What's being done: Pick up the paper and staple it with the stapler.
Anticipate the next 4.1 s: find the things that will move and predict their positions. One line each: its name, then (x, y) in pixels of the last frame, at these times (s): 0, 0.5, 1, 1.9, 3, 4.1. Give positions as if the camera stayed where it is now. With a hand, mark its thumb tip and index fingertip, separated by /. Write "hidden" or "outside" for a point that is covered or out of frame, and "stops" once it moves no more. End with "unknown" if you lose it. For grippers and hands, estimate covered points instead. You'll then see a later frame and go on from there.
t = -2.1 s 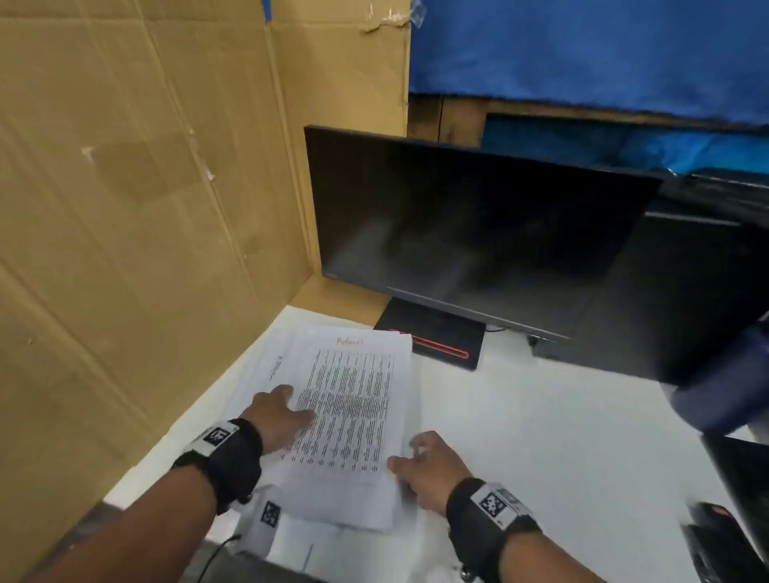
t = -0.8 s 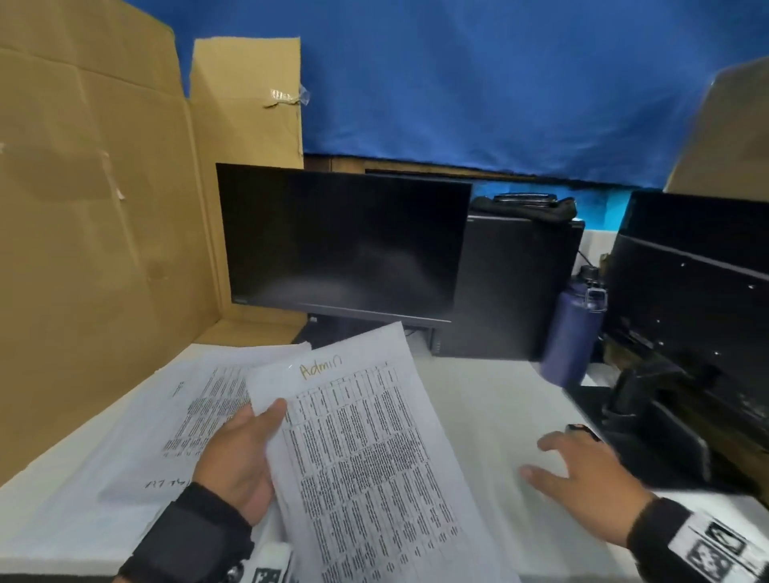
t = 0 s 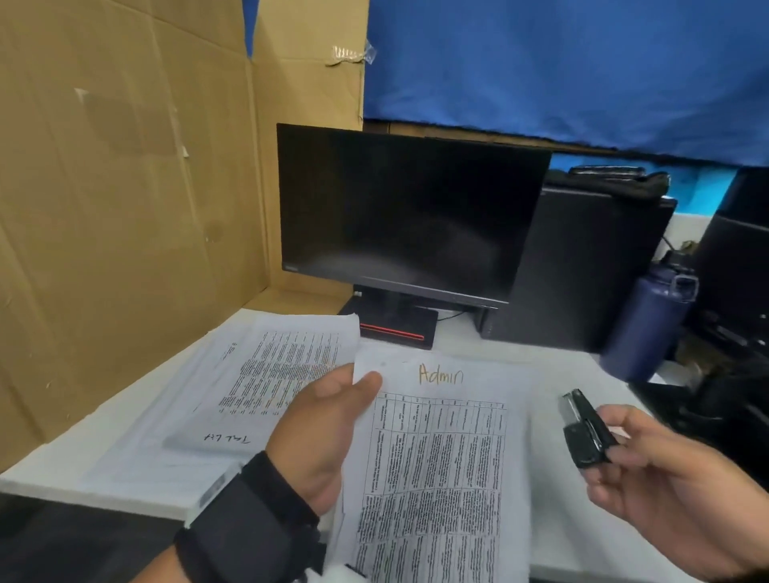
paper packet marked Admin: (435, 499) (506, 569) outside outside outside outside
small black stapler: (586, 429) (555, 452) (554, 473) (564, 484) (556, 495) (539, 485)
left hand: (373, 380)/(396, 377) (498, 463)/(506, 446) (515, 460)/(512, 453) (510, 458)/(526, 471) (499, 455)/(520, 475) (493, 465)/(503, 467)
right hand: (618, 486)/(587, 428) (528, 461)/(538, 445) (516, 472)/(541, 480) (519, 478)/(538, 496) (506, 496)/(524, 484) (498, 491)/(505, 462)

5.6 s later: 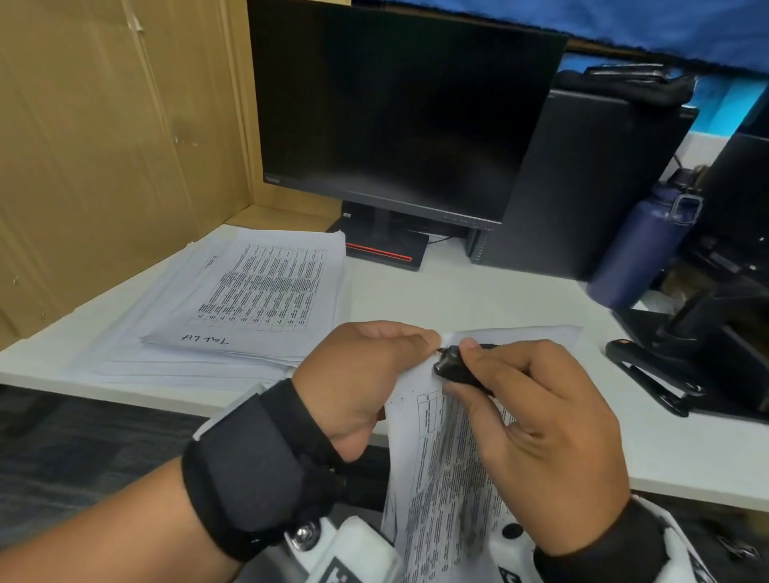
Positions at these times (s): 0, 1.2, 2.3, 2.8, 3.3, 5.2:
paper packet marked Admin: (451, 475) (448, 427) (403, 423) (385, 386) (386, 390) (402, 287)
small black stapler: (463, 367) (623, 403) (641, 416) stops
left hand: (433, 343)/(440, 346) (390, 319)/(400, 320) (418, 302)/(430, 303) (396, 262)/(414, 260) (403, 285)/(410, 288) (292, 147)/(288, 159)
right hand: (464, 376)/(464, 350) (616, 406)/(620, 399) (431, 318)/(435, 326) (420, 266)/(414, 276) (422, 294)/(423, 295) outside/(416, 579)

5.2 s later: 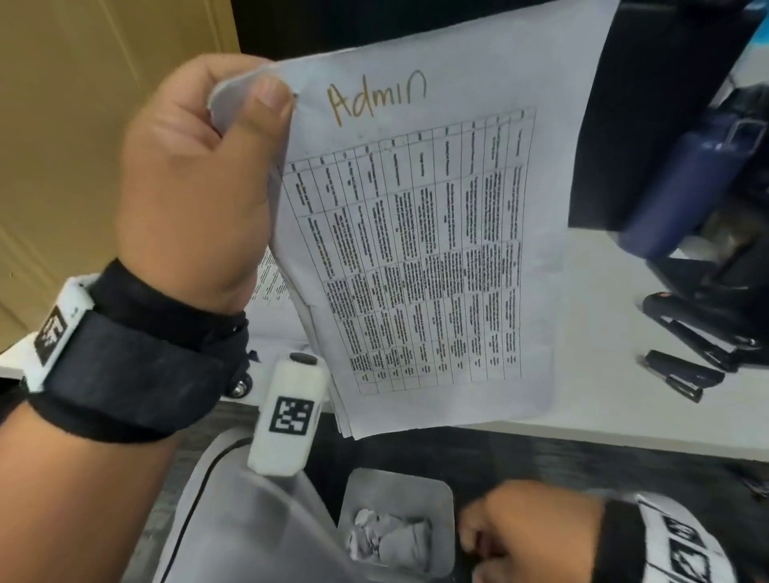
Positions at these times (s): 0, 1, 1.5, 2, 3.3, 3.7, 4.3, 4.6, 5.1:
paper packet marked Admin: (427, 252) (556, 229) (553, 235) (556, 236) (571, 131) (436, 178) (507, 241) (487, 222) (493, 231)
left hand: (280, 84)/(276, 100) (452, 152)/(470, 138) (436, 194)/(442, 228) (456, 192)/(433, 222) (418, 228)/(352, 187) (397, 197)/(401, 174) (400, 220)/(416, 182) (389, 211)/(408, 189) (404, 258)/(417, 246)
right hand: (471, 560)/(453, 549) (643, 224)/(648, 203) (637, 239)/(636, 234) (635, 239)/(632, 238) outside (582, 249)/(617, 224) (587, 218)/(619, 172) (570, 211)/(599, 161) (580, 237)/(583, 207)

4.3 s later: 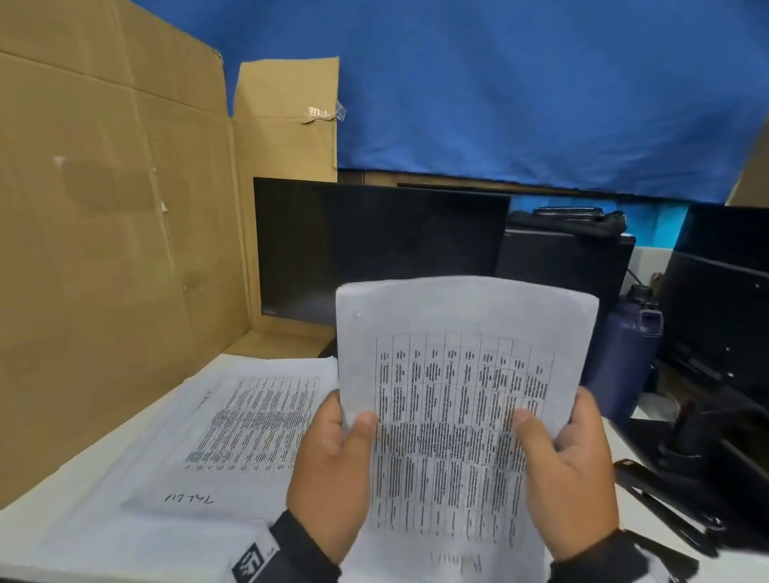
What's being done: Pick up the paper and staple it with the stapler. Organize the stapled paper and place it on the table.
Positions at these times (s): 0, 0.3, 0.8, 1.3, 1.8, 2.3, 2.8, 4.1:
paper packet marked Admin: (454, 433) (436, 416) (449, 416) (388, 391) (425, 452) (487, 497) (575, 576) outside
long black stapler: (668, 502) (668, 502) (668, 502) (668, 502) (705, 523) outside outside outside
left hand: (367, 410)/(380, 380) (359, 401)/(374, 383) (374, 437)/(385, 425) (324, 401)/(340, 417) (356, 435)/(359, 469) (392, 459)/(398, 483) (459, 511)/(489, 533) (473, 528)/(489, 551)
right hand: (517, 411)/(529, 382) (501, 408)/(510, 376) (518, 425)/(514, 402) (618, 452)/(612, 441) (688, 500)/(679, 506) outside/(727, 412) outside outside/(768, 431)

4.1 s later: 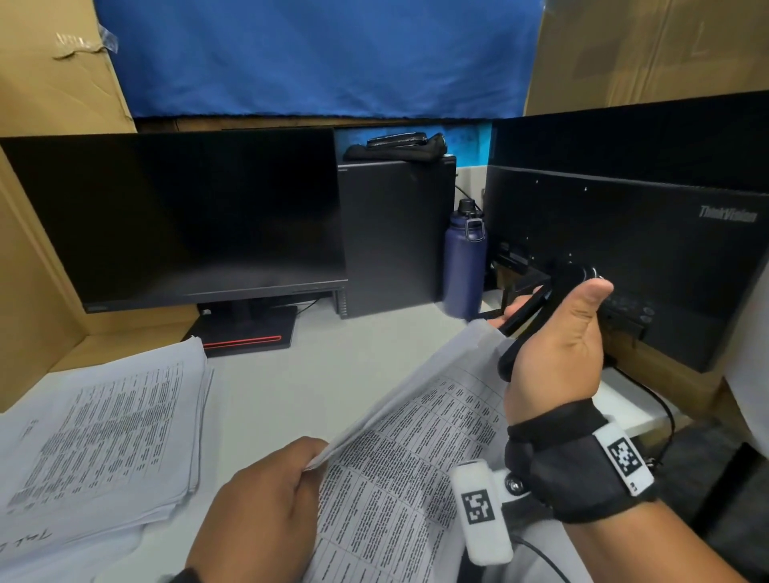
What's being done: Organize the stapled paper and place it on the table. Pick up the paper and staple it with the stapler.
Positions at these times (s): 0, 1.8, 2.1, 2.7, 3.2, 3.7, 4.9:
paper packet marked Admin: (402, 469) (256, 397) stops
paper packet marked Task List: (102, 435) (102, 435) (102, 435) (97, 447) (115, 466) (176, 436) (290, 484)
small black stapler: (490, 410) (490, 410) (490, 410) (490, 410) (490, 410) (490, 410) (455, 366)
long black stapler: (543, 319) hidden (464, 434) stops
left hand: (325, 446)/(340, 459) (29, 514)/outside outside (14, 521)/(31, 527) outside/(75, 579) (53, 449)/(42, 443) (199, 394)/(227, 388)
right hand: (618, 277)/(526, 289) (434, 384)/(446, 365) (290, 454)/(305, 409) (169, 509)/(164, 430) (214, 486)/(220, 489) (276, 448)/(257, 442) (433, 394)/(437, 369)

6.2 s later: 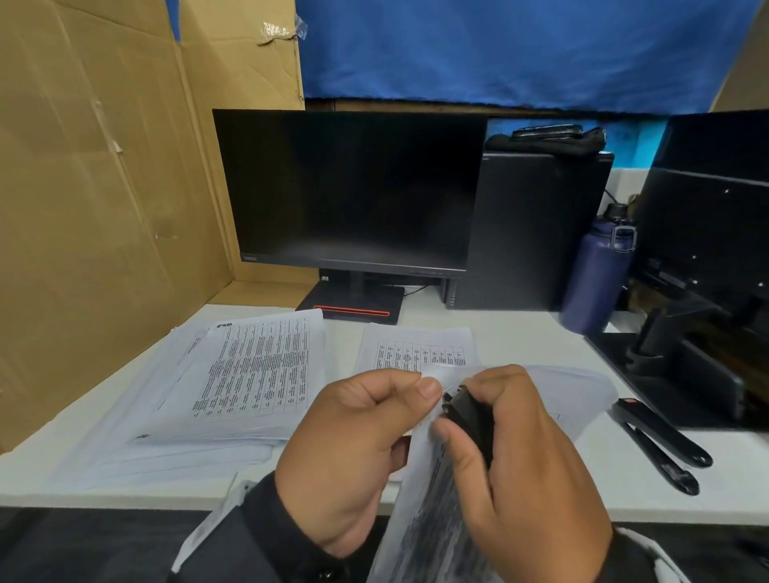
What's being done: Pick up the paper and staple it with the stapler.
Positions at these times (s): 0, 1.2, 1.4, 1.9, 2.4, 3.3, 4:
paper packet marked Task List: (439, 517) (450, 522) (444, 525) (457, 515) (450, 525) (424, 512) (510, 467)
small black stapler: (469, 418) (480, 415) (469, 426) (470, 422) (476, 415) (454, 430) (448, 448)
left hand: (452, 392)/(447, 412) (447, 397)/(441, 413) (450, 412)/(441, 425) (449, 403)/(444, 416) (445, 395)/(435, 416) (432, 398)/(440, 410) (433, 408)/(441, 420)
right hand: (439, 425)/(459, 398) (448, 430)/(463, 405) (441, 435)/(459, 399) (444, 427)/(459, 391) (452, 421)/(463, 400) (426, 449)/(438, 416) (424, 457)/(433, 432)

